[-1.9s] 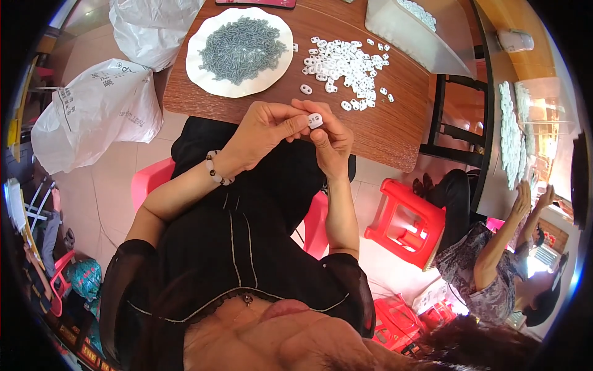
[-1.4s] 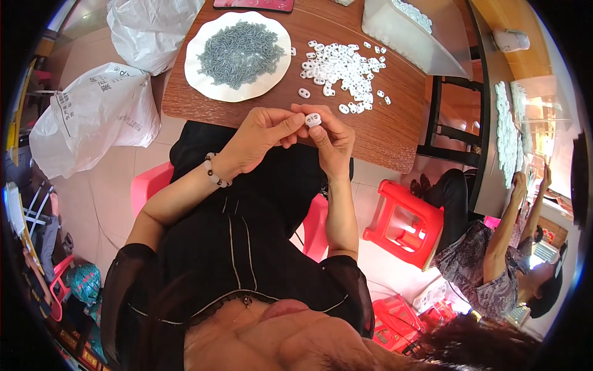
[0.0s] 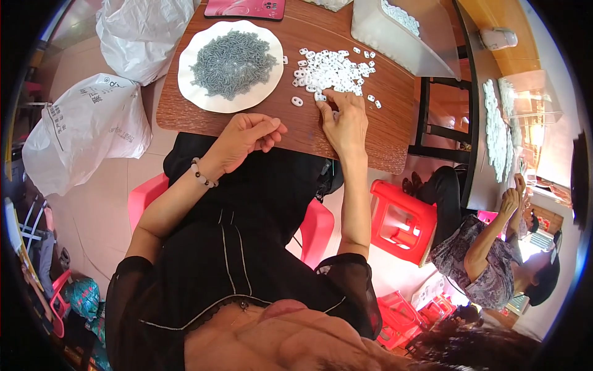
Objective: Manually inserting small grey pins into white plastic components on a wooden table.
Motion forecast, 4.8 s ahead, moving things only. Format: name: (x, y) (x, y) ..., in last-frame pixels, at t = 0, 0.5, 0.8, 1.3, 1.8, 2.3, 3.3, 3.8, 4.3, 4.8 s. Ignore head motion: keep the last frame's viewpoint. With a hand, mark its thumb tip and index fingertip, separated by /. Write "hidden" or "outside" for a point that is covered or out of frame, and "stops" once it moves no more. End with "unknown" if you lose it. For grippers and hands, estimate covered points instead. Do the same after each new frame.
white two-hole plastic base: (320, 96) (318, 100) (309, 111) (306, 121) (310, 121) (301, 124) (305, 126) (305, 124) (304, 122) (312, 123)
small grey pins: hidden hidden hidden hidden hidden hidden hidden hidden (230, 65) (275, 95)
left hand: (276, 121)/(282, 132) (289, 126)/(293, 127) (301, 115)/(302, 106) (293, 116)/(292, 112) (290, 116)/(294, 107) (299, 130)/(295, 125) (240, 92)/(240, 79) (228, 80)/(224, 76) (227, 64)/(223, 67) (272, 93)/(271, 97)
right hand: (324, 105)/(328, 98) (322, 106)/(329, 104) (312, 116)/(320, 116) (308, 125)/(310, 124) (313, 125)/(311, 116) (304, 127)/(304, 117) (310, 124)/(310, 128) (307, 127)/(310, 127) (308, 124)/(308, 123) (316, 124)/(314, 120)

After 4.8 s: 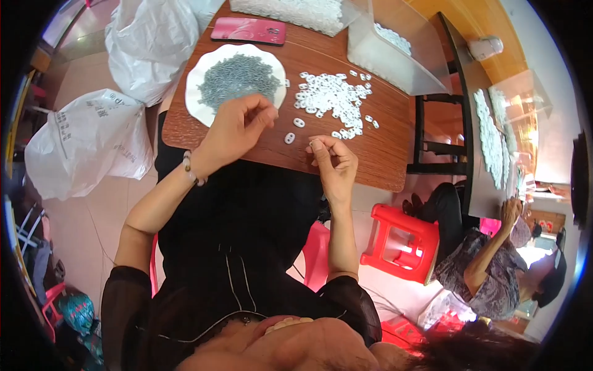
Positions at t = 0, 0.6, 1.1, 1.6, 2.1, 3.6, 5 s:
white two-hole plastic base: (311, 142) (314, 143) (303, 150) (300, 152) (299, 152) (299, 150) (310, 145)
small grey pins: (275, 115) (296, 142) (297, 146) (297, 148) (296, 148) (298, 146) (305, 142)
left hand: (273, 113)/(272, 117) (294, 140)/(291, 144) (294, 143)/(290, 148) (294, 146)/(289, 150) (293, 146)/(288, 149) (295, 145)/(289, 146) (295, 143)/(295, 143)
right hand: (315, 143)/(313, 140) (316, 147)/(314, 143) (304, 152)/(303, 154) (303, 154)/(301, 155) (302, 153)/(300, 156) (302, 150)/(299, 154) (313, 147)/(309, 151)

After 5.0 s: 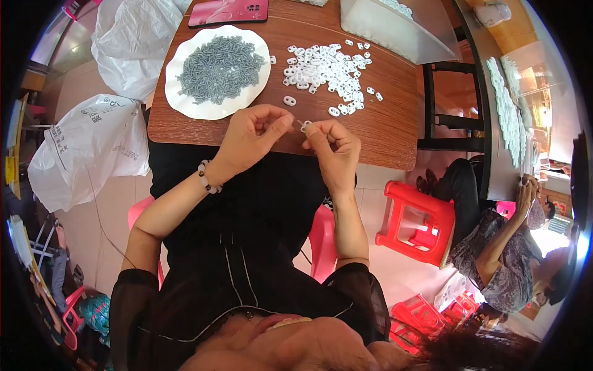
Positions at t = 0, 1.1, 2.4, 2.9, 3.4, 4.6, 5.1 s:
white two-hole plastic base: (306, 126) (327, 122) (300, 137) (298, 138) (298, 139) (292, 143) (290, 153)
white oval plastic cap: hidden (285, 125) (286, 128) (287, 128) (286, 130) (288, 138) (288, 148)
small grey pins: (300, 122) (322, 117) (295, 135) (293, 135) (293, 137) hidden hidden
left hand: (289, 124)/(290, 124) (284, 130)/(285, 122) (280, 125)/(287, 125) (282, 126)/(287, 125) (280, 127)/(285, 126) (279, 136)/(286, 133) (281, 146)/(287, 147)
right hand: (309, 128)/(306, 133) (332, 123)/(326, 125) (304, 138)/(301, 140) (301, 136)/(301, 138) (300, 138)/(301, 140) (291, 146)/(288, 125) (288, 157)/(280, 134)

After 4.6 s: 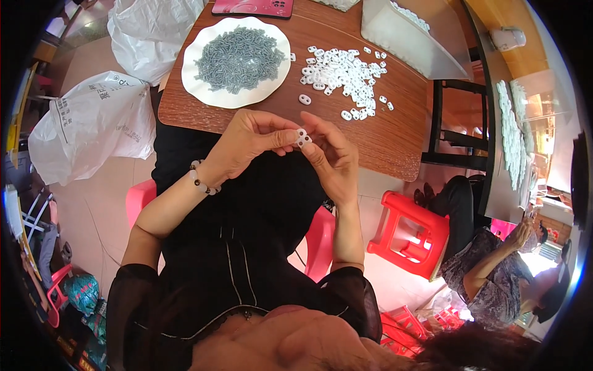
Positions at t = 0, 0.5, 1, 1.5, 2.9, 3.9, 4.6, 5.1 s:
white two-hole plastic base: (305, 141) (302, 150) (298, 153) (298, 156) (305, 153) (319, 131) stops
white oval plastic cap: (301, 135) (301, 146) (298, 149) (298, 153) (305, 150) (319, 129) stops
left hand: (293, 132)/(299, 131) (294, 143)/(298, 144) (292, 147)/(294, 153) (292, 151)/(297, 152) (299, 151)/(305, 154) (310, 128)/(319, 135) stops
right hand: (304, 144)/(303, 122) (300, 154)/(295, 131) (294, 158)/(292, 133) (293, 162)/(291, 139) (309, 159)/(289, 136) (334, 131)/(308, 109) (336, 127)/(307, 116) (329, 133)/(307, 118)

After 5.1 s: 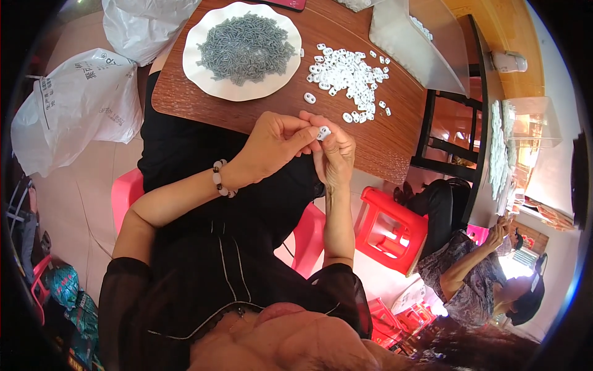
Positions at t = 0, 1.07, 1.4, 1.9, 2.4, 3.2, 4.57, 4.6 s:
white two-hole plastic base: (323, 134) (318, 132) (322, 133) (339, 131) (337, 126) (436, 80) hidden hidden
white oval plastic cap: (323, 133) (318, 131) (322, 132) (339, 131) (337, 126) (436, 80) hidden hidden
left hand: (317, 132)/(322, 140) (311, 129)/(317, 136) (309, 131)/(311, 139) outside unknown
right hand: (334, 136)/(312, 119) (335, 134)/(306, 115) (329, 136)/(312, 119) (349, 136)/(332, 118) (343, 131)/(329, 114) (439, 82)/(433, 69) (356, 101)/(358, 89) (354, 101)/(356, 89)

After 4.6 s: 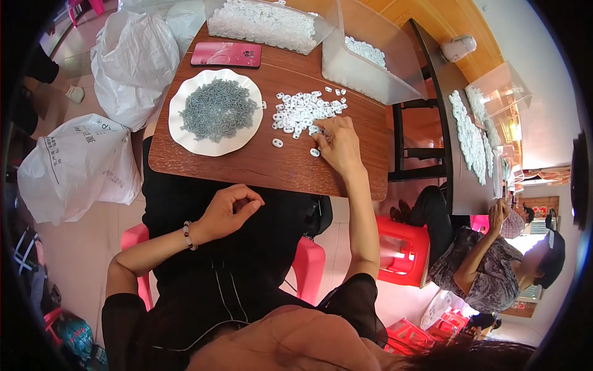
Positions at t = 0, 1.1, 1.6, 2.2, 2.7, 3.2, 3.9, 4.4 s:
white two-hole plastic base: (314, 131) (280, 147) (276, 161) (293, 163) (294, 163) (289, 152) (274, 146) (289, 158)
small grey pins: hidden hidden hidden hidden hidden (224, 107) (270, 145) (277, 155)
left hand: (258, 205)/(259, 205) (276, 150)/(276, 153) (271, 159)/(270, 168) (262, 156)/(262, 160) (221, 122)/(221, 115) (224, 110)/(223, 113) (266, 142)/(270, 147) (274, 153)/(275, 159)
right hand: (320, 136)/(319, 125) (291, 152)/(293, 139) (289, 155)/(290, 143) (290, 167)/(293, 159) (298, 164)/(297, 157) (293, 155)/(292, 149) (277, 152)/(278, 148) (286, 163)/(287, 153)

